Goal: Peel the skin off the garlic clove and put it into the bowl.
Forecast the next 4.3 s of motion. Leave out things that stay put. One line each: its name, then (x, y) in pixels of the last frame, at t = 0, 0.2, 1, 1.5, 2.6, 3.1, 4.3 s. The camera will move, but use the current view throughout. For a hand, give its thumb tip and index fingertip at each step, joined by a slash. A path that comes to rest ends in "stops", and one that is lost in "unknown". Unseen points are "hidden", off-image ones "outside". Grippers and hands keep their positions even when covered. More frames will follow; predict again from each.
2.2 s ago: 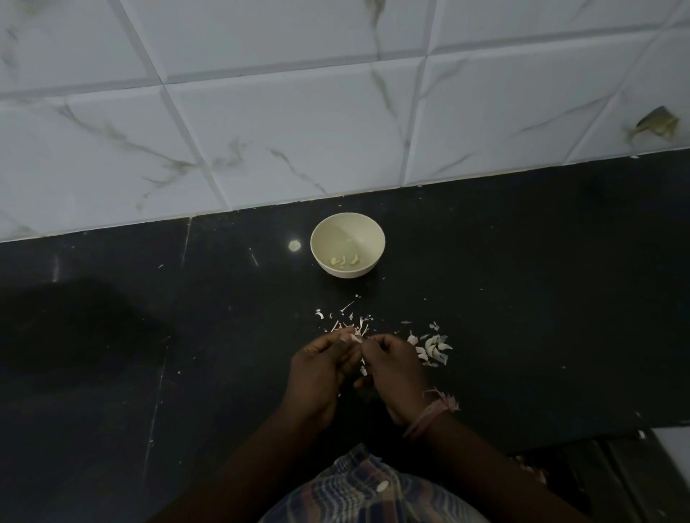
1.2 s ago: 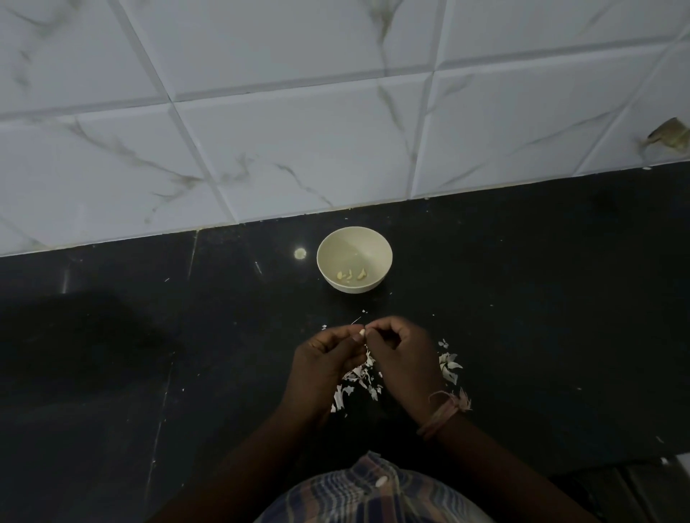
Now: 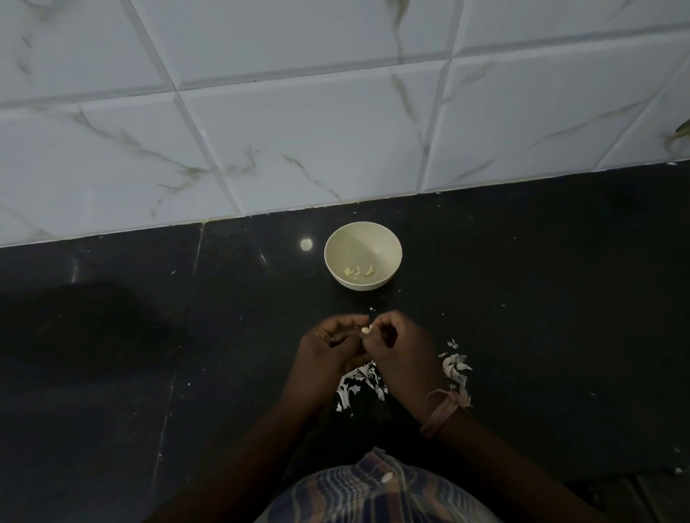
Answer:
right hand: (366, 332)/(370, 332) (367, 328)/(371, 329) (373, 332)/(369, 325) (370, 334)/(363, 338) (378, 329)/(373, 330) (389, 318)/(386, 318) (367, 336)/(368, 335)

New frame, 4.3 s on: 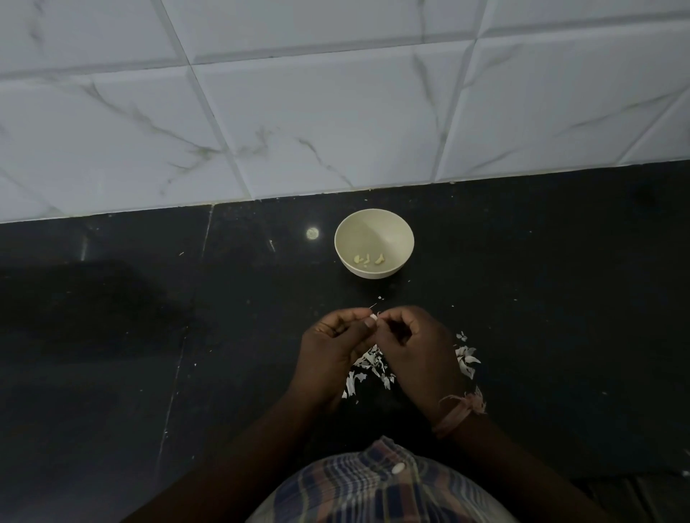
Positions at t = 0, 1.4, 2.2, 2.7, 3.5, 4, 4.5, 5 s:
right hand: (377, 324)/(378, 323) (380, 322)/(376, 317) (379, 326)/(379, 326) (377, 325)/(379, 324) (399, 324)/(391, 320) (389, 317)/(381, 313) (374, 321)/(370, 317) (369, 324)/(371, 326)

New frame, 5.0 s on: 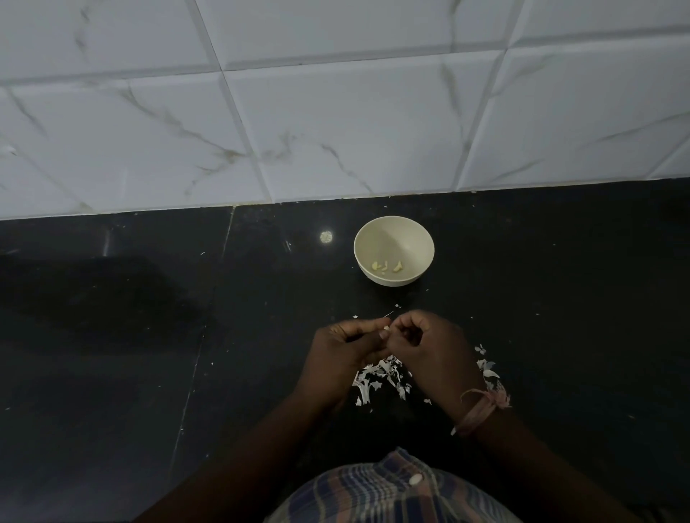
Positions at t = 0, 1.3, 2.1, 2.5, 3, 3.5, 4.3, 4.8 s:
small garlic clove: (386, 328) (378, 327) (389, 319) (394, 303) (397, 283) (396, 279) (390, 263) (390, 263)
left hand: (383, 333)/(389, 324) (378, 326)/(386, 320) (384, 324)/(394, 324) (380, 319)/(390, 323) (389, 289)/(393, 288) (392, 285)/(398, 280) (385, 298)/(393, 296) (449, 361)/(458, 358)
right hand: (388, 332)/(390, 335) (424, 325)/(417, 340) (400, 325)/(392, 277) (402, 303)/(398, 292) (404, 286)/(405, 274) (400, 282)/(398, 275) (428, 275)/(423, 268) (498, 360)/(486, 359)

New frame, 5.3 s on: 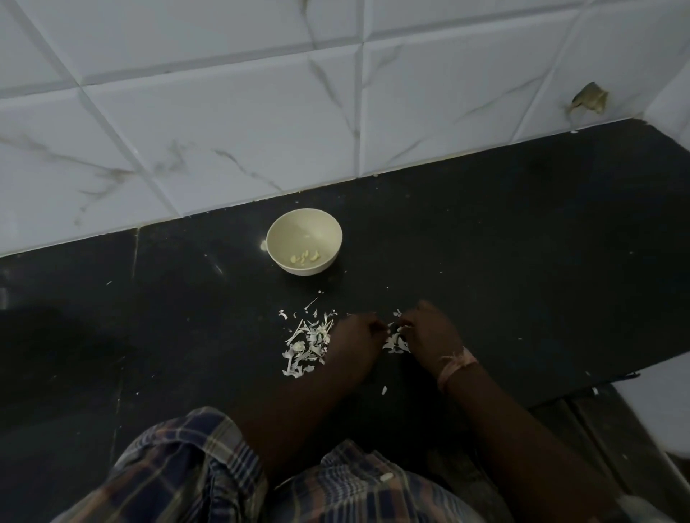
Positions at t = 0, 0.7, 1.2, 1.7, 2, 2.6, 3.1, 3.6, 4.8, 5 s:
small garlic clove: (375, 323) (376, 314) (335, 310) (325, 312) (322, 312) (308, 305) (309, 307) (314, 310) (321, 307) (317, 305)
left hand: (385, 332)/(387, 330) (370, 320)/(378, 314) (331, 317)/(335, 311) (317, 322)/(325, 313) (317, 319)/(321, 312) (306, 309)/(312, 302) (306, 313)/(310, 303) (309, 314)/(312, 308) (315, 310)/(323, 305) (312, 309)/(318, 301)
right hand: (404, 328)/(400, 328) (378, 319)/(373, 315) (340, 314)/(336, 310) (326, 318)/(322, 317) (325, 316)/(320, 316) (330, 312)/(322, 319) (327, 306)/(325, 313) (318, 309)/(315, 312) (325, 305)/(317, 312) (321, 302)/(317, 307)

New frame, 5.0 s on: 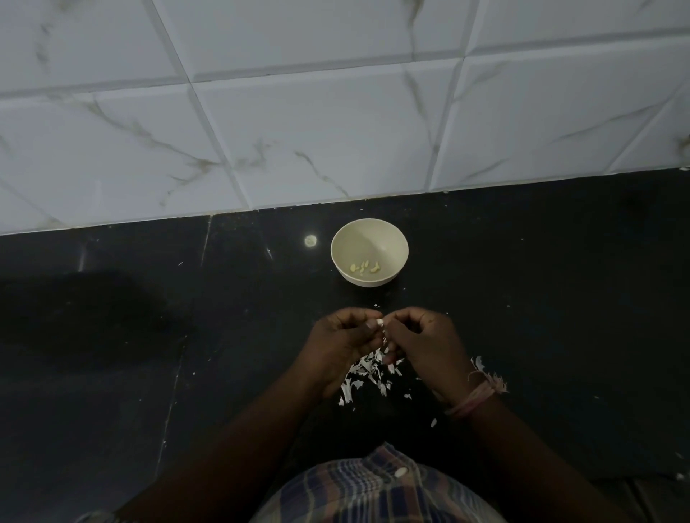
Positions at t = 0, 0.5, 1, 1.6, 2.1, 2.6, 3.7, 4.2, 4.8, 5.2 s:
small garlic clove: (379, 322) (385, 332) (379, 336) (374, 337) (377, 344) (379, 334) (368, 338) (369, 338) (377, 343) (371, 335)
left hand: (373, 326)/(381, 319) (380, 336)/(391, 328) (373, 338)/(380, 331) (366, 341)/(371, 334) (368, 346)/(379, 346) (367, 353)/(383, 333) (366, 341)/(375, 337) (367, 346)/(370, 340) (370, 343)/(377, 339) (363, 339)/(373, 335)
right hand: (386, 321)/(381, 325) (388, 334)/(382, 340) (396, 338)/(387, 345) (382, 340)/(378, 339) (384, 346)/(376, 350) (385, 336)/(380, 338) (382, 333)/(384, 336) (378, 338)/(372, 338) (381, 341)/(376, 347) (377, 339)/(372, 343)

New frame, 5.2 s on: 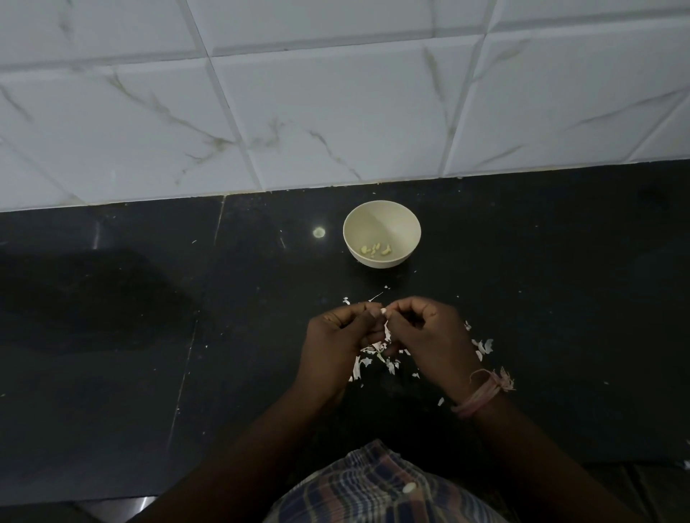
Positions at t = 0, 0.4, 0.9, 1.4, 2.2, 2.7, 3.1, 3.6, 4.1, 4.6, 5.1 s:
small garlic clove: (383, 311) (391, 317) (388, 313) (388, 315) (387, 314) (369, 311) (372, 316) (371, 316) (381, 315) stops
left hand: (374, 314)/(384, 310) (383, 318)/(392, 315) (383, 319)/(386, 315) (381, 318)/(390, 313) (378, 313)/(382, 307) (368, 318)/(375, 306) (375, 326)/(376, 314) (373, 325)/(376, 314) (378, 321)/(383, 310) (383, 321)/(391, 310) (383, 329)/(389, 313)
right hand: (389, 314)/(383, 317) (397, 319)/(389, 321) (394, 315)/(386, 318) (392, 317)/(394, 333) (390, 313)/(384, 317) (411, 314)/(396, 321) (392, 322)/(387, 314) (379, 320)/(376, 316) (386, 316)/(387, 317) stops

